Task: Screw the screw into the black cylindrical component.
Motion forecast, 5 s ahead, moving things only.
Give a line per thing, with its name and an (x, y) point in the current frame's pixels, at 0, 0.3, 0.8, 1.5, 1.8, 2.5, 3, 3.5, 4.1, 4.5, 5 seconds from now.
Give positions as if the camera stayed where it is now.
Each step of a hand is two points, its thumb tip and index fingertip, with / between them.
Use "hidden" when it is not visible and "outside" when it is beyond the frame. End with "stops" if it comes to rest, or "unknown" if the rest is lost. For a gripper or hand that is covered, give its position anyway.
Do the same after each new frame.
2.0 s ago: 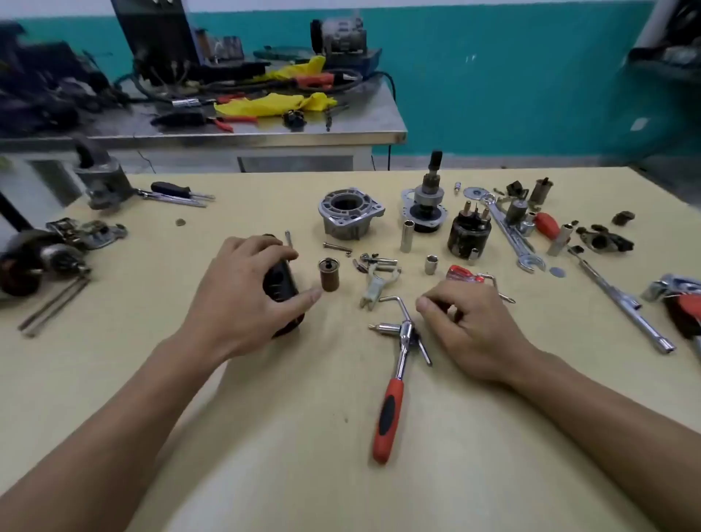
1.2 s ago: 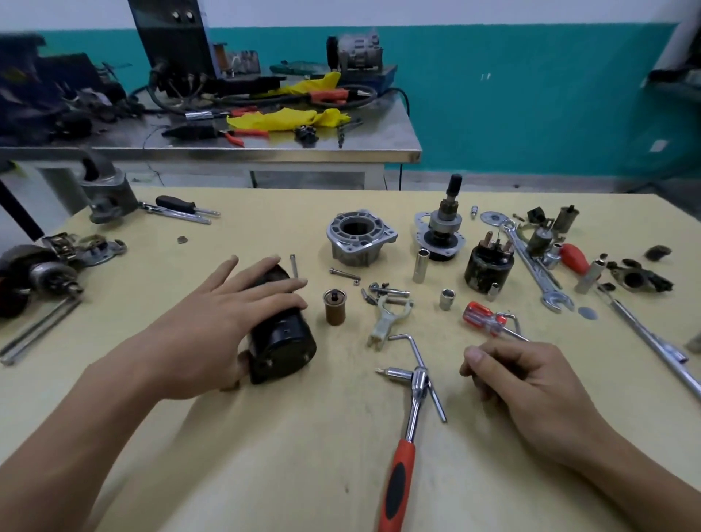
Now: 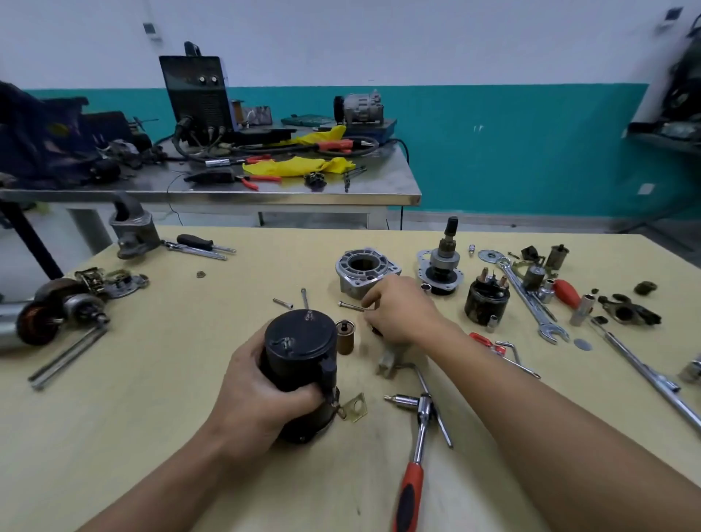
black cylindrical motor housing: (300, 373) (306, 367) (325, 359) (333, 367) (334, 369) (333, 369) (333, 367) (316, 354) (314, 355) (314, 356) (320, 356)
small silver screw nut: hidden hidden hidden (355, 298) (345, 321) (347, 321) (348, 320) (324, 307) stops
small silver screw nut: hidden hidden hidden hidden hidden hidden hidden hidden hidden (388, 359) (363, 308)
white plastic fork lever: (389, 358) (389, 358) (389, 358) (389, 358) (389, 358) (389, 358) (389, 358) (389, 358) (398, 368) (410, 377) (410, 377)
left hand: (325, 392)/(324, 338) (328, 374)/(327, 317) (336, 373)/(346, 336) (340, 388)/(353, 325) (338, 391)/(354, 331) (343, 389)/(357, 329) (346, 388)/(355, 325) (340, 375)/(340, 318) (339, 376)/(337, 317) (336, 377)/(336, 321) (354, 373)/(334, 314)
right hand: (372, 309)/(360, 304) (380, 307)/(365, 306) (391, 303)/(389, 309) (350, 296)/(353, 305) (344, 315)/(342, 320) (324, 313)/(353, 313) (395, 256)/(408, 282) (413, 326)/(393, 314) (405, 380)/(393, 353) (390, 354)/(377, 352) (366, 313)/(362, 305)

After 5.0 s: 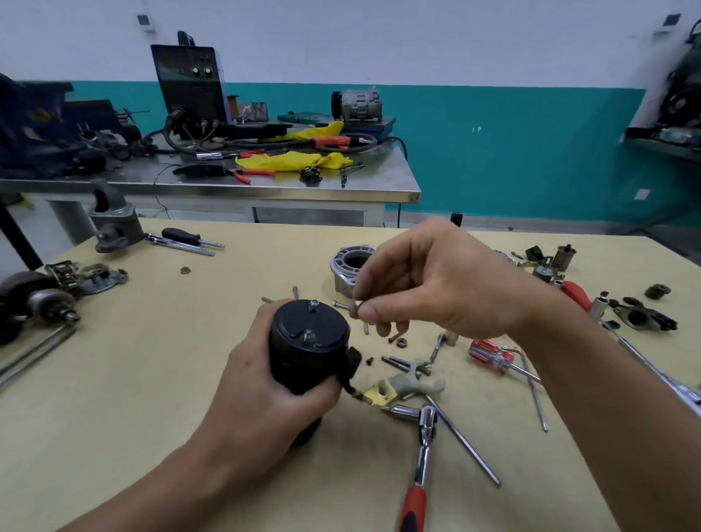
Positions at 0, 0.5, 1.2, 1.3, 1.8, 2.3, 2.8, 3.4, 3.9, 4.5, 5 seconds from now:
black cylindrical motor housing: (308, 362) (321, 354) (322, 356) (320, 356) (318, 350) (312, 349) (306, 356) (276, 368) stops
red-handled ratchet wrench: (416, 489) (416, 489) (416, 489) (416, 489) (416, 489) (416, 489) (410, 494) (480, 449) (604, 379) (671, 388) outside
screwdriver bit socket: (403, 412) (403, 412) (403, 412) (403, 412) (403, 412) (403, 412) (401, 412) (424, 349) (497, 289) (561, 356) (572, 353)
small silver screw nut: (313, 305) (323, 303) (323, 302) (321, 301) (317, 301) (312, 302) (308, 303) hidden hidden hidden (298, 309)
small silver screw nut: (358, 307) (334, 321) (329, 328) (327, 327) (320, 329) (313, 331) (307, 333) hidden hidden hidden (292, 339)
left hand: (347, 381)/(325, 313) (361, 379)/(331, 310) (359, 380)/(331, 314) (357, 380)/(331, 315) (360, 379)/(333, 316) (352, 379)/(327, 318) (342, 388)/(301, 274) (397, 371)/(377, 281) (507, 268)/(499, 277) (560, 365)/(542, 341) (458, 268)/(462, 268)
right hand: (362, 313)/(357, 304) (337, 317)/(328, 316) (333, 326)/(327, 328) (333, 326)/(327, 328) (305, 307)/(345, 341) (293, 305)/(345, 343) (395, 426)/(436, 421) (441, 365)/(446, 377) (557, 297)/(562, 305) (636, 311)/(648, 342) (684, 326)/(684, 337)

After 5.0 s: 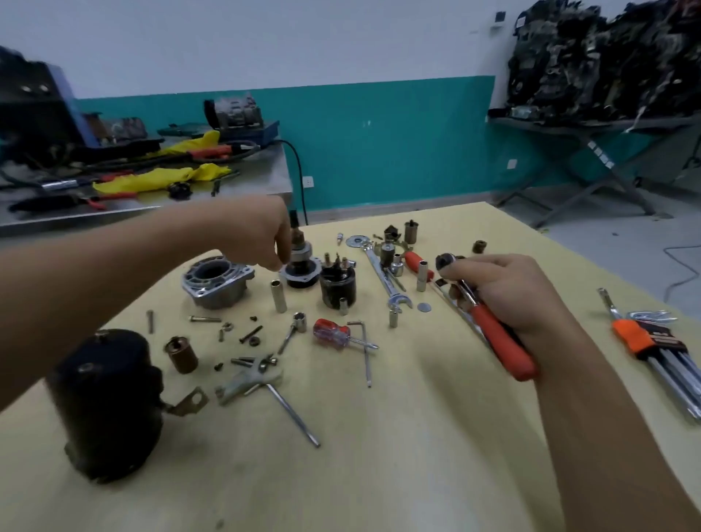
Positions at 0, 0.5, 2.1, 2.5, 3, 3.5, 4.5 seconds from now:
red-handled ratchet wrench: (485, 318) (413, 349) (396, 408) (414, 385) (426, 371) (435, 361) (355, 331)
small chrome socket: (343, 306) (343, 306) (343, 306) (343, 306) (343, 306) (343, 306) (290, 231)
left hand: (284, 261)/(291, 260) (199, 290)/(222, 293) (442, 257)/(468, 271) (393, 231)/(412, 237) (360, 241)/(374, 239) (347, 293)/(348, 270) (294, 237)/(288, 243)
right hand: (440, 274)/(440, 282) (368, 303)/(365, 309) (357, 354)/(366, 355) (371, 327)/(378, 338) (387, 321)/(392, 332) (397, 307)/(396, 314) (329, 270)/(326, 279)

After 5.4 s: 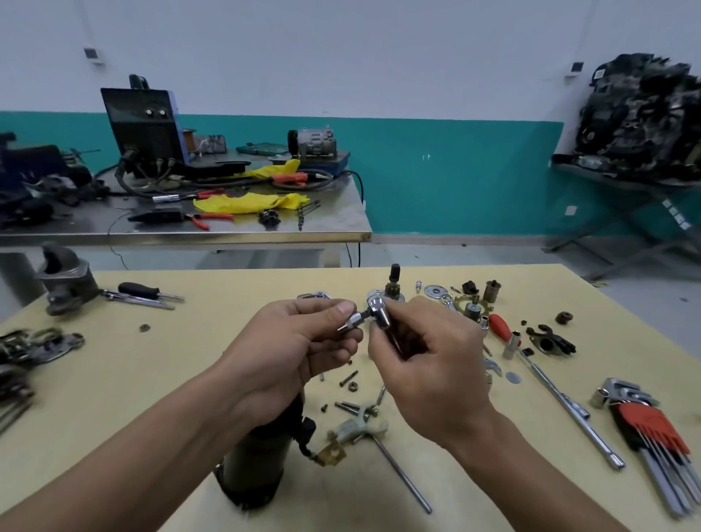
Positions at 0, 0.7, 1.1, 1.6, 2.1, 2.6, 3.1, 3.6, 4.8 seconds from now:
black cylindrical motor housing: (260, 455) (260, 455) (269, 426) (305, 413) (307, 416) (307, 414) (306, 412) (301, 407) (307, 413)
red-handled ratchet wrench: (392, 335) (353, 373) (340, 358) (352, 340) (341, 346) (367, 383) (336, 421) (343, 409) (246, 321)
small chrome socket: (353, 321) (292, 357) (276, 368) (297, 355) (301, 366) (297, 365) hidden hidden hidden
small silver screw nut: (268, 417) (268, 417) (267, 412) (302, 403) (303, 409) (305, 405) (305, 400) (302, 391) (304, 400)
left hand: (355, 311)/(365, 316) (288, 322)/(288, 305) (299, 423)/(284, 363) (329, 402)/(320, 350) (330, 408)/(329, 369) (332, 405)/(322, 370) (334, 403)/(325, 368) (329, 393)/(323, 362) (330, 402)/(320, 372)
right hand: (376, 320)/(372, 316) (313, 348)/(298, 329) (283, 361)/(284, 350) (308, 356)/(301, 349) (311, 371)/(305, 361) (298, 369)/(323, 364) (283, 356)/(308, 361) (309, 365)/(274, 358) (287, 363)/(324, 353)

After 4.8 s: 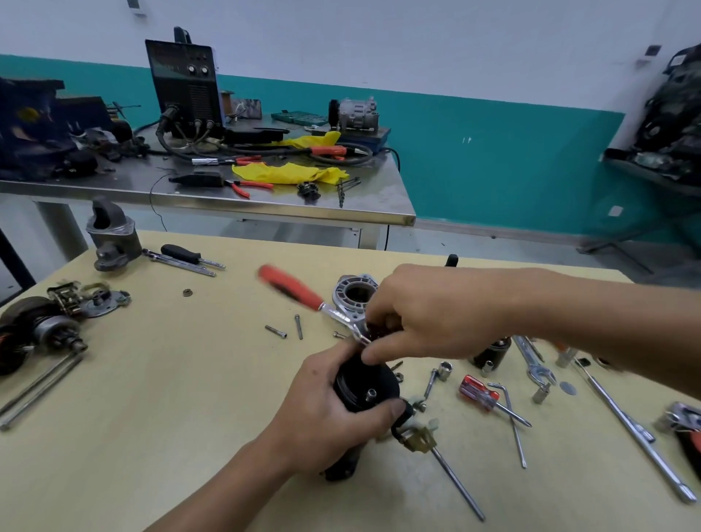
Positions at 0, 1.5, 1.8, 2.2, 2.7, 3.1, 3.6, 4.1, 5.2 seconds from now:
black cylindrical motor housing: (361, 403) (357, 407) (357, 406) (360, 408) (361, 410) (360, 413) (379, 408) (402, 417) (404, 419)
red-handled ratchet wrench: (314, 303) (375, 326) (393, 330) (371, 299) (392, 341) (393, 345) (470, 408) (483, 464) (487, 464)
small chrome socket: hidden hidden (368, 350) (372, 360) (372, 360) (374, 362) (396, 371) hidden (421, 389)
small silver screw nut: (371, 393) (367, 390) (364, 386) (366, 400) (367, 402) (366, 403) (386, 410) (411, 428) (413, 431)
left hand: (400, 399)/(387, 365) (399, 402)/(389, 364) (395, 400)/(395, 359) (399, 407)/(396, 352) (401, 415)/(391, 364) (400, 415)/(392, 364) (418, 437)/(404, 374) (436, 450)/(417, 386) (440, 457)/(424, 391)
right hand: (357, 352)/(393, 346) (345, 343)/(390, 322) (371, 353)/(397, 332) (382, 341)/(363, 331) (377, 359)/(403, 346) (378, 353)/(395, 338) (390, 381)/(441, 381) (412, 387)/(461, 411) (419, 393)/(458, 408)

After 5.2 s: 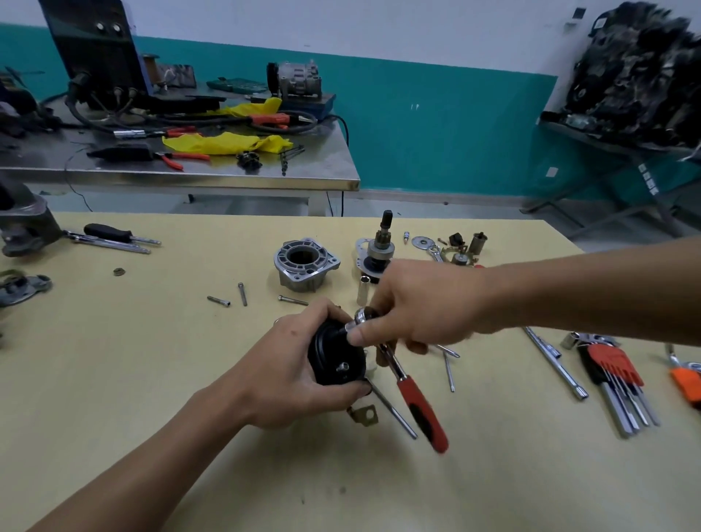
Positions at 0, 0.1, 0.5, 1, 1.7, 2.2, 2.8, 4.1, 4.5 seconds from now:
black cylindrical motor housing: (334, 358) (334, 356) (332, 357) (325, 352) (321, 352) (325, 352) (323, 352) (332, 355) (335, 357)
red-handled ratchet wrench: (406, 384) (408, 360) (390, 315) (392, 297) (387, 317) (409, 348) (403, 356) (413, 402) (407, 411)
small chrome socket: (348, 328) (350, 325) (347, 327) (351, 313) (349, 332) (345, 333) (343, 331) hidden hidden
left hand: (366, 385)/(353, 331) (367, 384)/(352, 331) (364, 383)/(354, 331) (361, 377)/(343, 321) (361, 366)/(347, 321) (360, 352)/(347, 337) (360, 352)/(349, 338) (366, 358)/(353, 343) (369, 363)/(357, 346)
right hand: (345, 331)/(383, 342) (357, 339)/(385, 338) (346, 337)/(369, 328) (359, 317)/(362, 295) (353, 341)/(377, 330) (347, 336)/(381, 335) (340, 329)/(366, 335) (345, 339)/(386, 359) (343, 339)/(388, 367)

